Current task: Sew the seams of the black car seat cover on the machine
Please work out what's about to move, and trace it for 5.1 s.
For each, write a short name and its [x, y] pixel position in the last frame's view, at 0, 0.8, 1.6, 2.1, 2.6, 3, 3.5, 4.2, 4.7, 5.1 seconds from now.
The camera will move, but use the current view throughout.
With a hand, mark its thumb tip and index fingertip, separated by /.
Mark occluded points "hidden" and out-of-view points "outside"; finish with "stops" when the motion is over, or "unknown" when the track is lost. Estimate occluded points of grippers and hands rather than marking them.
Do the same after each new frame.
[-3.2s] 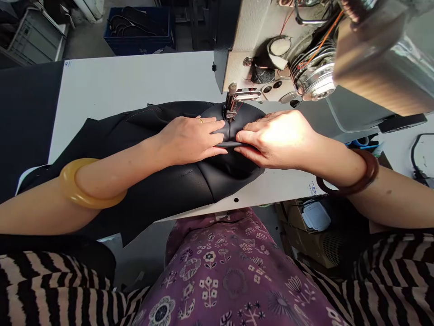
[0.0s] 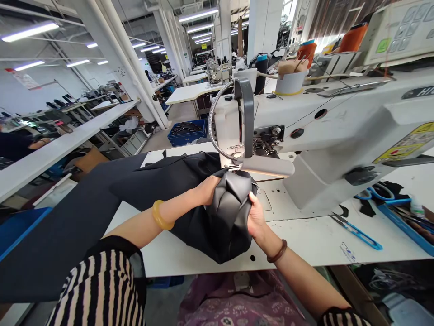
black car seat cover: [193, 183] [192, 184] [194, 184] [194, 182] [190, 197] [191, 195] [189, 195] [199, 194] [213, 219] [208, 219]
left hand: [223, 197]/[219, 192] [229, 196]/[228, 192] [231, 199]/[230, 194] [227, 199]/[228, 194] [229, 203]/[236, 191] [228, 201]/[233, 191] [229, 198]/[231, 188] [236, 196]/[236, 189] [235, 191]/[232, 191] [234, 189]/[231, 190]
right hand: [245, 192]/[234, 193] [243, 194]/[234, 191] [241, 195]/[233, 193] [247, 192]/[235, 197] [273, 172]/[272, 170] [237, 201]/[236, 204] [238, 194]/[239, 202] [271, 182]/[268, 187] [261, 190]/[265, 195] [246, 212]/[244, 211]

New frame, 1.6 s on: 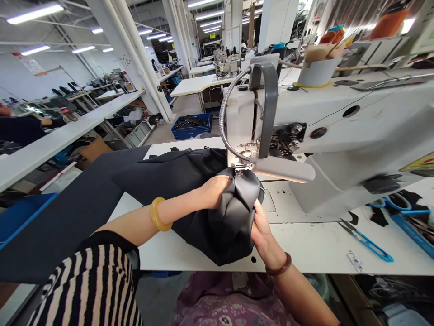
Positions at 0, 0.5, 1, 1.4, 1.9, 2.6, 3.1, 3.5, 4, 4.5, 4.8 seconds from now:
black car seat cover: [197, 181] [197, 179] [192, 194] [193, 192] [191, 192] [201, 191] [214, 218] [210, 218] [212, 217] stops
left hand: [235, 199]/[234, 194] [231, 199]/[231, 194] [232, 203]/[240, 191] [232, 200]/[237, 191] [232, 198]/[235, 187] [240, 197]/[240, 189] [239, 192]/[236, 190] [239, 189]/[235, 190] [246, 190]/[245, 189] [251, 185]/[249, 185] [250, 188]/[246, 188]
right hand: [246, 196]/[237, 193] [252, 193]/[239, 197] [282, 173]/[281, 172] [241, 202]/[240, 204] [243, 194]/[243, 203] [277, 183]/[273, 188] [267, 191]/[270, 197] [250, 214]/[248, 212] [246, 191]/[235, 181] [249, 195]/[250, 182] [248, 200]/[245, 181]

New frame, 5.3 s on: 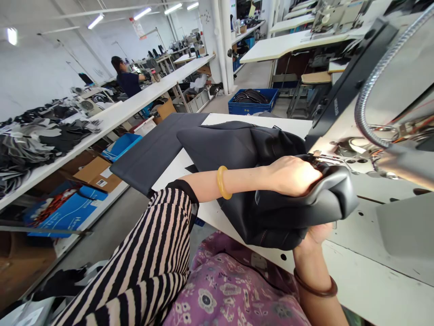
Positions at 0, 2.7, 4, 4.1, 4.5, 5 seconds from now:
black car seat cover: [258, 197] [240, 187] [238, 195] [238, 195] [238, 199] [232, 207]
left hand: [321, 185]/[311, 184] [292, 181]/[296, 182] [297, 180]/[299, 180] [297, 179]/[299, 180] [302, 180]/[299, 180] [239, 166]/[232, 171]
right hand: [322, 197]/[314, 181] [300, 192]/[311, 202] [313, 191]/[307, 194] [312, 191]/[307, 194] [320, 185]/[317, 193] [318, 190]/[307, 182]

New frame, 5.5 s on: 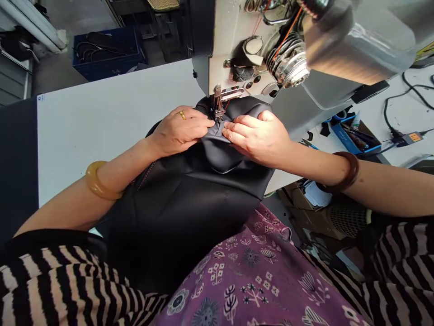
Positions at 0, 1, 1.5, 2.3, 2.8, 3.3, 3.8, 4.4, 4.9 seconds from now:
black car seat cover: [183, 197] [199, 202] [197, 201] [204, 202] [210, 207] [204, 208] [199, 204] [207, 204] [212, 202]
left hand: [202, 133]/[206, 137] [207, 132]/[214, 128] [209, 133]/[213, 132] [209, 130]/[213, 129] [208, 140]/[214, 129] [214, 141]/[212, 136] [214, 140]/[214, 132] [211, 135]/[212, 130] [211, 134]/[210, 129]

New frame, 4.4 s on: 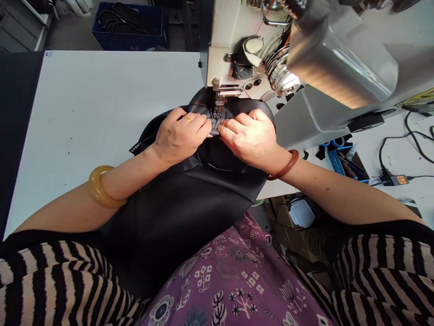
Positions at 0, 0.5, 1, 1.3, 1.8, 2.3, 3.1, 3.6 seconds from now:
black car seat cover: [186, 195] [192, 194] [192, 198] [188, 194] [188, 197] [189, 199] [186, 214] [180, 196]
left hand: [206, 129]/[210, 125] [206, 128]/[209, 123] [208, 129]/[209, 124] [205, 132]/[210, 126] [208, 128]/[211, 125] [209, 125]/[211, 121] [133, 207]/[134, 177] [145, 244]/[148, 215]
right hand: [221, 131]/[221, 135] [224, 123]/[223, 133] [222, 131]/[220, 133] [225, 130]/[221, 136] [224, 124]/[221, 128] [221, 124]/[223, 123] [226, 218]/[220, 218] [198, 229]/[196, 229]

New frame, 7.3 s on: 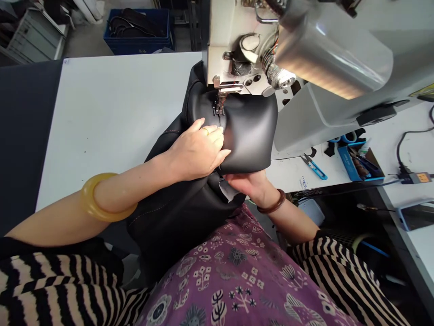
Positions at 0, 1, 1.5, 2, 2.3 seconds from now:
black car seat cover: [200, 186] [200, 174] [203, 179] [199, 178] [198, 179]
right hand: [237, 140]/[225, 135] [240, 125]/[231, 112] [241, 131]/[229, 125] [241, 126]/[233, 116] [244, 121]/[237, 122]

